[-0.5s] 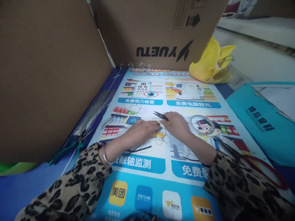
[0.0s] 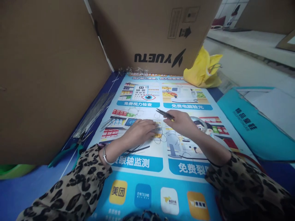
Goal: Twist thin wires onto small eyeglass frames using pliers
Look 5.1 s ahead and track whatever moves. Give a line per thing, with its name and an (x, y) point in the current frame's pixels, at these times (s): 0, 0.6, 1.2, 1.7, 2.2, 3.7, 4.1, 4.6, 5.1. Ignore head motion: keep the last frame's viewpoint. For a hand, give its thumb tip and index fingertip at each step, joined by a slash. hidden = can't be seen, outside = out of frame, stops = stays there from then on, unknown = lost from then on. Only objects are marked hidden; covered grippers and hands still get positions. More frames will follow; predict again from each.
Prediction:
black pliers with yellow grips: (169, 117) (166, 126) (164, 122) (167, 122) (172, 120) (170, 122) (169, 124) (169, 123) (162, 136)
looped thin wire frame: (159, 132) (157, 132) (156, 132) (156, 131) (157, 131) (153, 129) stops
left hand: (154, 133)/(158, 129) (151, 125)/(155, 126) (151, 126)/(156, 125) (153, 125)/(156, 123) (161, 136)/(165, 127) (145, 121)/(148, 121) (145, 125)/(145, 123) (139, 123)/(139, 123) (132, 140)/(131, 141)
right hand: (165, 120)/(167, 121) (167, 128)/(165, 128) (163, 124)/(161, 124) (163, 124)/(164, 124) (167, 122)/(166, 120) (166, 123)/(166, 122) (165, 125)/(164, 123) (166, 125)/(164, 123) (163, 137)/(161, 137)

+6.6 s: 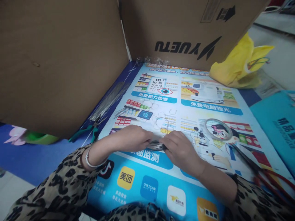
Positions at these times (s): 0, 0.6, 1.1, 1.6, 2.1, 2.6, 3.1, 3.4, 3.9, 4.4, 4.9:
black pliers with yellow grips: (163, 147) (163, 150) (163, 151) (163, 152) (167, 150) (191, 125) (186, 126) (186, 126) (183, 127) (183, 128) (182, 129)
short thin wire piece: hidden hidden hidden hidden hidden (176, 124) (174, 126) (169, 117) (170, 122) stops
right hand: (166, 144)/(160, 143) (166, 147)/(162, 150) (166, 148)/(160, 148) (165, 149)/(159, 149) (168, 147)/(161, 145) (179, 127)/(177, 125) (176, 128)/(175, 130) (186, 125)/(184, 122) stops

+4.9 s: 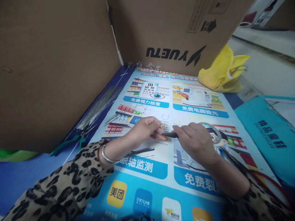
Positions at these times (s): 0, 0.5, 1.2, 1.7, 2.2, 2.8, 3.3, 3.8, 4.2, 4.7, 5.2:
black pliers with yellow grips: (175, 135) (175, 138) (169, 139) (168, 140) (168, 138) (170, 140) (175, 135) (178, 129) (176, 129) stops
short thin wire piece: (162, 130) (167, 132) (161, 134) (162, 134) (162, 132) (166, 133) (165, 128) (155, 119) hidden hidden hidden
left hand: (162, 122)/(161, 128) (164, 130)/(165, 132) (163, 126)/(161, 133) (165, 128)/(162, 135) (163, 127)/(162, 132) (162, 132)/(161, 134) (163, 129)/(166, 129) (151, 119)/(152, 119) (150, 119)/(151, 113) (152, 122)/(152, 124) (155, 126)/(152, 126)
right hand: (178, 132)/(175, 127) (175, 138)/(172, 139) (175, 136)/(170, 131) (174, 136)/(168, 131) (174, 136)/(170, 133) (171, 141)/(170, 142) (174, 136)/(175, 138) (176, 130)/(179, 133) (176, 131)/(177, 131) (178, 130)/(179, 131) (181, 129)/(179, 129)

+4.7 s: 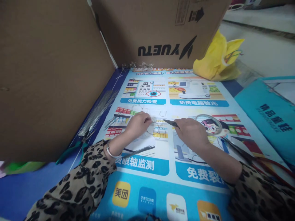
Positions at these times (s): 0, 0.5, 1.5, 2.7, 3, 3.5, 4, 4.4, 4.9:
black pliers with yellow grips: (175, 124) (174, 124) (175, 125) (175, 123) (174, 124) (176, 124) (177, 124) (173, 126) (171, 129)
looped thin wire frame: (158, 130) (158, 130) (159, 131) (160, 131) (160, 131) (159, 132) (159, 130) (159, 137) (157, 140)
left hand: (150, 121)/(150, 123) (153, 124)/(151, 125) (155, 126)/(156, 125) (154, 124)/(159, 122) (155, 122)/(157, 124) (155, 122)/(157, 123) (153, 120)/(155, 122) (159, 123)/(159, 129) (160, 124)/(161, 132)
right hand: (177, 125)/(178, 126) (180, 124)/(178, 124) (176, 126)/(175, 125) (178, 124)/(177, 123) (181, 124)/(180, 126) (182, 123)/(182, 125) (180, 123)/(179, 122) (175, 126)/(173, 124) (175, 127)/(172, 125)

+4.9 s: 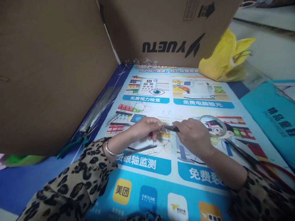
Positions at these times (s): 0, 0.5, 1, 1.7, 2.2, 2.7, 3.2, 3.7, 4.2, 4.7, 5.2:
looped thin wire frame: (161, 139) (161, 142) (165, 136) (165, 134) (165, 133) (165, 133) (163, 131) (165, 134) stops
left hand: (164, 123)/(164, 131) (164, 124)/(163, 132) (164, 123)/(167, 128) (165, 123)/(164, 129) (165, 125)/(163, 131) (162, 126)/(160, 129) (162, 125)/(160, 128) (162, 128)/(161, 132) stops

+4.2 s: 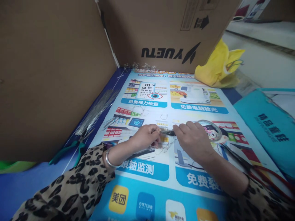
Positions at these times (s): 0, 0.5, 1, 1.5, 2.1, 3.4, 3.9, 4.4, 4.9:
right hand: (179, 131)/(176, 128) (178, 130)/(175, 128) (178, 131)/(175, 128) (178, 131)/(176, 131) (177, 132)/(176, 134) (177, 134)/(176, 135) stops

